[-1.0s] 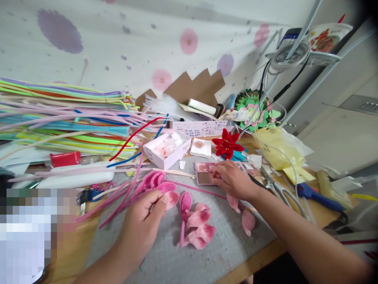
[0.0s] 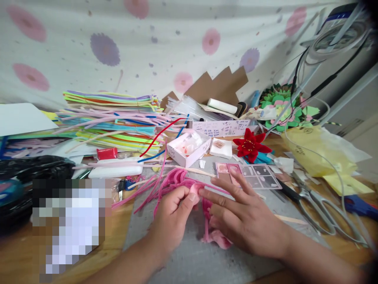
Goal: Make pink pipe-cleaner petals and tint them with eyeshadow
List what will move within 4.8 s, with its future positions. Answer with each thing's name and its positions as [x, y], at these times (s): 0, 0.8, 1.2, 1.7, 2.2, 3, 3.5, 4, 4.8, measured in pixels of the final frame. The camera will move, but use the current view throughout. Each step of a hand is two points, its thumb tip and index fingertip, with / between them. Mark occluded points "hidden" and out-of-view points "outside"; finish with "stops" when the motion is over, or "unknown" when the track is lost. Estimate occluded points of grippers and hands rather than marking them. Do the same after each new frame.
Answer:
light pink pipe-cleaner petal: [194, 194] [197, 189] [197, 190] [197, 196] [201, 196] [202, 195] [205, 200] [201, 196] [196, 188]
left hand: [196, 194]/[195, 209] [196, 192]/[194, 207] [196, 191]/[195, 208] [200, 196]/[198, 211] [201, 198]/[197, 213] [200, 197]/[198, 211] [202, 201]/[199, 214] [201, 196]/[199, 210] [195, 189]/[194, 206]
right hand: [215, 222]/[210, 216] [240, 172]/[239, 173] [236, 177]/[234, 173] [212, 219]/[206, 209] [226, 193]/[223, 187] [226, 202]/[224, 195] [220, 220]/[218, 209] [215, 226]/[213, 220] [233, 182]/[230, 177]

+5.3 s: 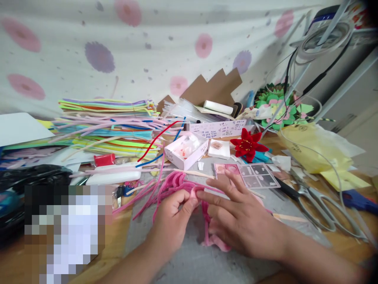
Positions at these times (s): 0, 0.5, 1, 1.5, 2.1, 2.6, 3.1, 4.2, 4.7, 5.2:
light pink pipe-cleaner petal: [196, 195] [193, 192] [192, 196] [186, 191] [187, 194] [191, 201] [195, 196] [192, 190] [192, 192] [193, 195]
left hand: [197, 196]/[197, 209] [194, 193]/[195, 204] [193, 192]/[192, 201] [186, 187]/[182, 202] [190, 200]/[182, 209] [194, 198]/[185, 207] [194, 195]/[192, 200] [193, 192]/[192, 206] [195, 192]/[194, 203] [196, 195]/[195, 208]
right hand: [211, 225]/[207, 213] [216, 227]/[212, 217] [218, 231]/[213, 215] [238, 175]/[235, 174] [224, 206]/[218, 194] [209, 243]/[201, 229] [215, 231]/[209, 218] [232, 181]/[231, 177] [215, 224]/[210, 212] [216, 220]/[212, 213]

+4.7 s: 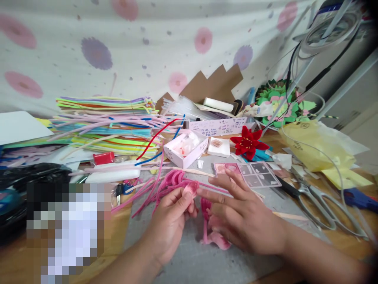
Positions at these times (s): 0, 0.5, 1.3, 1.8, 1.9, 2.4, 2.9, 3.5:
light pink pipe-cleaner petal: [190, 190] [191, 194] [191, 188] [202, 197] [203, 199] [213, 210] [216, 221] [209, 209]
left hand: [193, 191]/[192, 201] [194, 194]/[193, 206] [192, 192]/[191, 204] [196, 202]/[198, 209] [196, 203]/[199, 207] [198, 208]/[210, 211] [203, 217]/[218, 219] [206, 208]/[207, 216]
right hand: [214, 223]/[208, 211] [214, 219]/[211, 211] [225, 193]/[221, 187] [234, 175]/[232, 173] [234, 175]/[232, 173] [255, 259]/[245, 241] outside/[248, 260] [278, 228]/[274, 213]

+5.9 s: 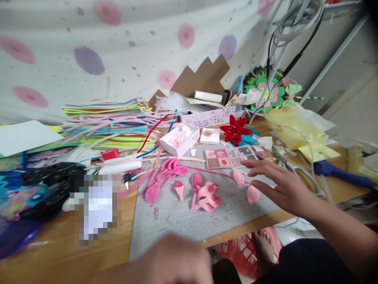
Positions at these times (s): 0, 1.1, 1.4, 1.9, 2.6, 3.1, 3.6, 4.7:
light pink pipe-cleaner petal: [179, 189] [207, 179] [215, 194] [212, 194] [207, 193] stops
light pink pipe-cleaner petal: [239, 177] [239, 177] [239, 177] [239, 177] [199, 160] [188, 163] [190, 166] [194, 174]
left hand: [194, 252]/[196, 257] [201, 187]/[200, 190] [209, 193]/[208, 196] [237, 186]/[233, 179] [200, 162]/[196, 160] [189, 165]/[185, 170] [191, 166]/[189, 168] [196, 174]/[192, 181]
right hand: [254, 182]/[249, 178] [234, 187]/[228, 184] [259, 174]/[257, 169] [291, 164]/[289, 160] [243, 162]/[240, 159] [224, 158]/[220, 155] [222, 160]/[219, 156] [206, 185]/[202, 183]

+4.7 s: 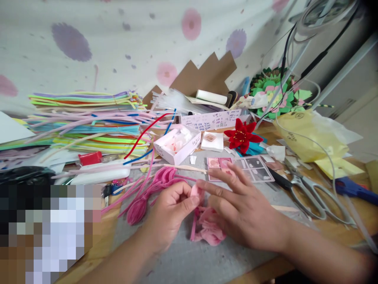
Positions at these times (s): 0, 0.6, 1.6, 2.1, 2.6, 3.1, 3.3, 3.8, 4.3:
light pink pipe-cleaner petal: [196, 192] [192, 184] [190, 182] [191, 183] [190, 183] [190, 183] [193, 186] [194, 186] [190, 183]
left hand: [199, 195]/[193, 205] [195, 187]/[190, 197] [192, 184]/[189, 194] [193, 186]/[187, 197] [191, 186]/[188, 196] [190, 187]/[188, 197] [195, 190]/[191, 202] [195, 190]/[190, 201] [190, 185]/[185, 196]
right hand: [213, 212]/[207, 207] [227, 182]/[222, 177] [216, 194]/[211, 186] [212, 206]/[208, 204] [229, 166]/[228, 167] [223, 177]/[220, 171] [211, 210]/[209, 200] [221, 181]/[217, 174] [226, 170]/[225, 167]

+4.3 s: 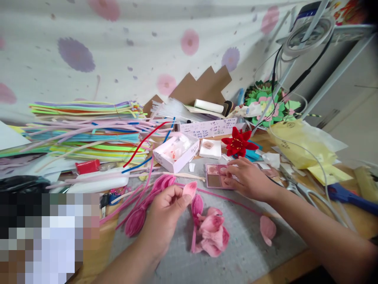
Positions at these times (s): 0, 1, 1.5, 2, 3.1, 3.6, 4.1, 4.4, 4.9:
light pink pipe-cleaner petal: [190, 191] [195, 195] [192, 194] [190, 190] [188, 193] [189, 189] [194, 194] [200, 199] [200, 199]
left hand: [190, 193]/[185, 205] [197, 199]/[191, 211] [192, 197]/[185, 209] [189, 192]/[187, 199] [190, 195]/[183, 207] [191, 191]/[189, 202] [193, 197]/[194, 205] [194, 208]/[206, 210] [192, 211]/[201, 214]
right hand: [224, 177]/[223, 174] [215, 213]/[213, 204] [217, 224]/[214, 214] [229, 177]/[227, 178] [210, 229]/[205, 213] [231, 174]/[231, 177] [226, 180]/[225, 178] [233, 215]/[229, 209] [225, 216]/[224, 207]

